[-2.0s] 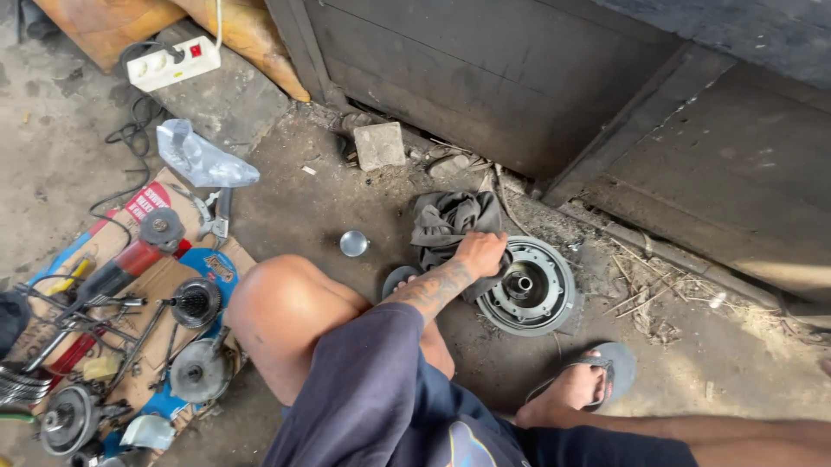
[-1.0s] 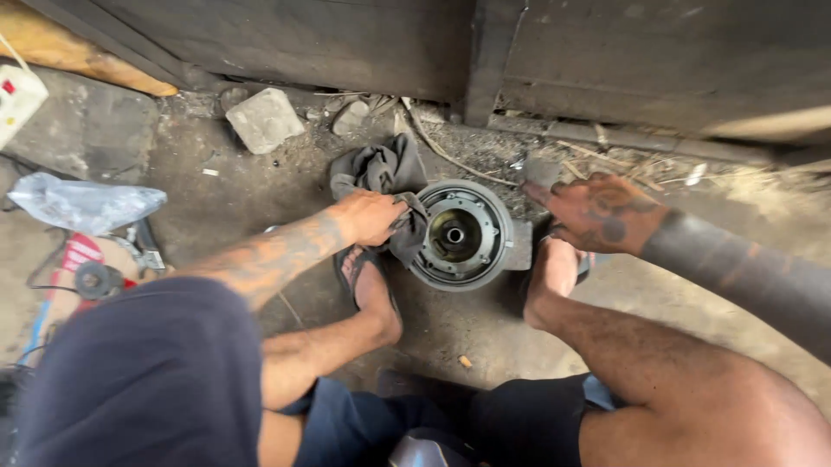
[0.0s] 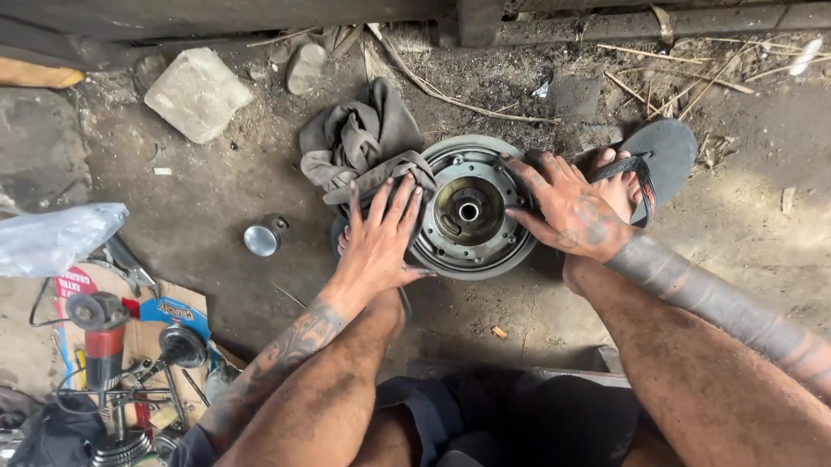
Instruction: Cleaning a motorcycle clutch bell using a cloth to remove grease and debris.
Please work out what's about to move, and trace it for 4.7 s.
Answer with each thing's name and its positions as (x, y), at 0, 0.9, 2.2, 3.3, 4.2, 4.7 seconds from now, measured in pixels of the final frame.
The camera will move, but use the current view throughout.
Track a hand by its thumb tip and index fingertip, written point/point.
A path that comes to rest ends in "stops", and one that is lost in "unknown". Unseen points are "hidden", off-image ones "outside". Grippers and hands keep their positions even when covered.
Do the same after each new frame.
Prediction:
gray cloth rag: (364, 150) (345, 167) stops
round metal clutch bell: (470, 208) (464, 223) (471, 219) (478, 218) (470, 219) (462, 224)
left hand: (421, 275)/(419, 188) (355, 243)/(357, 242) (386, 261)/(419, 220) (405, 239)/(422, 238) (393, 233)/(421, 231) (383, 248)/(421, 217)
right hand: (512, 214)/(513, 159) (510, 233)/(513, 166) (510, 230)/(514, 168) (509, 230)/(510, 166) (505, 231)/(514, 164) (497, 233)/(514, 168)

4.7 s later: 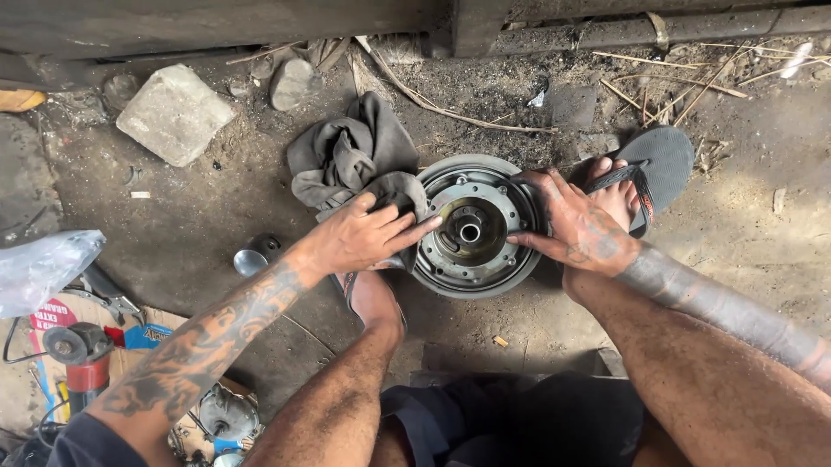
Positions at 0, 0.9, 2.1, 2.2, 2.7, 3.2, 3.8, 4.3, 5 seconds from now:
left hand: (392, 247)/(433, 219) (405, 238)/(438, 219) (395, 259)/(431, 238) (388, 252)/(432, 225) (400, 247)/(434, 228) (397, 258)/(430, 235) (405, 238)/(436, 223) (406, 242)/(434, 216) (367, 247)/(366, 233)

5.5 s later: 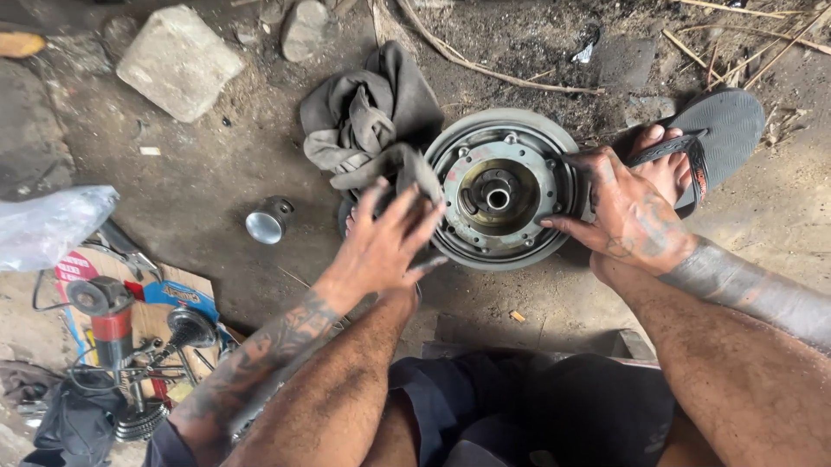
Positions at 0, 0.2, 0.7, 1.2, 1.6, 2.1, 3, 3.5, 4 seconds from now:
round metal clutch bell: (501, 191) (504, 183) (499, 187) (494, 186) (495, 184) (497, 181) (520, 187) (518, 195) (517, 196)
left hand: (445, 255)/(445, 200) (433, 262)/(455, 198) (418, 205)/(453, 207) (420, 216)/(460, 224) (425, 228)/(462, 239) (428, 288)/(463, 235) (461, 281)/(487, 204) (441, 258)/(479, 228) (373, 211)/(356, 188)
right hand: (551, 223)/(580, 155) (550, 225)/(586, 157) (543, 227)/(584, 159) (544, 227)/(584, 160) (507, 169)/(553, 96) (528, 173)/(536, 90) (552, 179)/(585, 103) (547, 184)/(567, 105) (555, 192)/(593, 137)

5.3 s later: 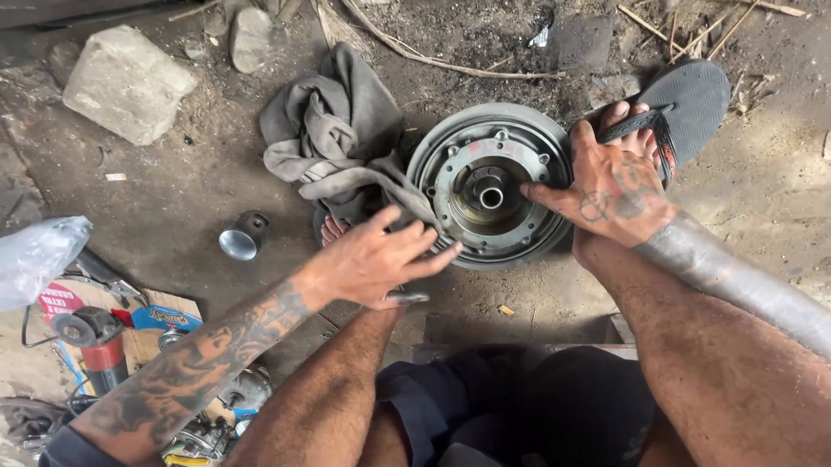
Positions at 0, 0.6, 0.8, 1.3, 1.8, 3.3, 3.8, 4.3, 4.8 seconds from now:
left hand: (417, 301)/(459, 242) (437, 265)/(457, 199) (437, 300)/(457, 238) (440, 297)/(455, 228) (439, 262)/(461, 202) (410, 227)/(437, 197) (390, 228)/(404, 207) (409, 249)/(425, 214) (423, 253)/(430, 216)

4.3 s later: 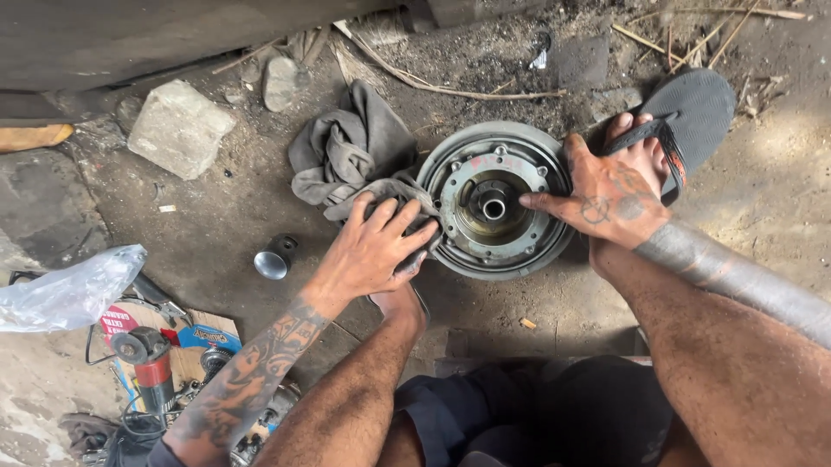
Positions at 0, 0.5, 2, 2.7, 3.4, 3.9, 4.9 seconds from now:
left hand: (417, 256)/(431, 222) (431, 261)/(437, 225) (424, 264)/(435, 253) (415, 269)/(408, 261) (436, 260)/(432, 223) (437, 254)/(428, 221) (444, 255)/(429, 210)
right hand: (530, 203)/(572, 156) (527, 200)/(574, 153) (528, 196)/(577, 155) (550, 208)/(616, 167) (530, 207)/(538, 120) (529, 206)/(536, 129) (529, 198)/(544, 129)

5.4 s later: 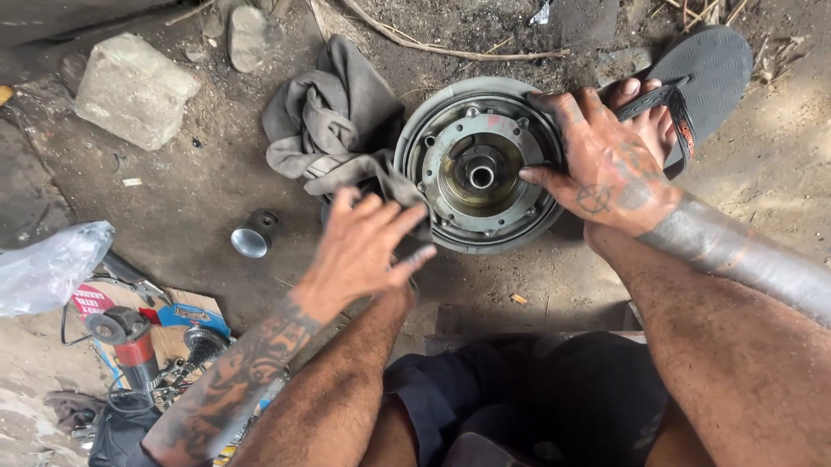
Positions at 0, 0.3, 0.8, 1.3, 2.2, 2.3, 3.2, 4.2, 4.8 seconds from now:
gray cloth rag: (336, 128) (339, 131) (334, 127) (333, 136) (332, 131) (330, 129) (335, 128) (326, 138) (320, 141)
round metal clutch bell: (483, 165) (487, 166) (486, 164) (482, 164) (485, 160) (485, 161) (484, 163) (481, 154) (460, 135)
left hand: (433, 248)/(423, 199) (435, 255)/(434, 208) (428, 241)/(426, 198) (428, 271)/(430, 215) (413, 245)/(416, 194) (420, 251)/(419, 192) (405, 240)/(412, 190) (387, 237)/(381, 225) (404, 230)/(397, 223)
right hand: (529, 171)/(544, 96) (534, 168)/(545, 96) (534, 166)/(550, 96) (533, 169)/(561, 95) (537, 164)/(572, 105) (536, 164)/(574, 103) (536, 167)/(557, 74) (520, 144)/(572, 33) (503, 169)/(497, 140)

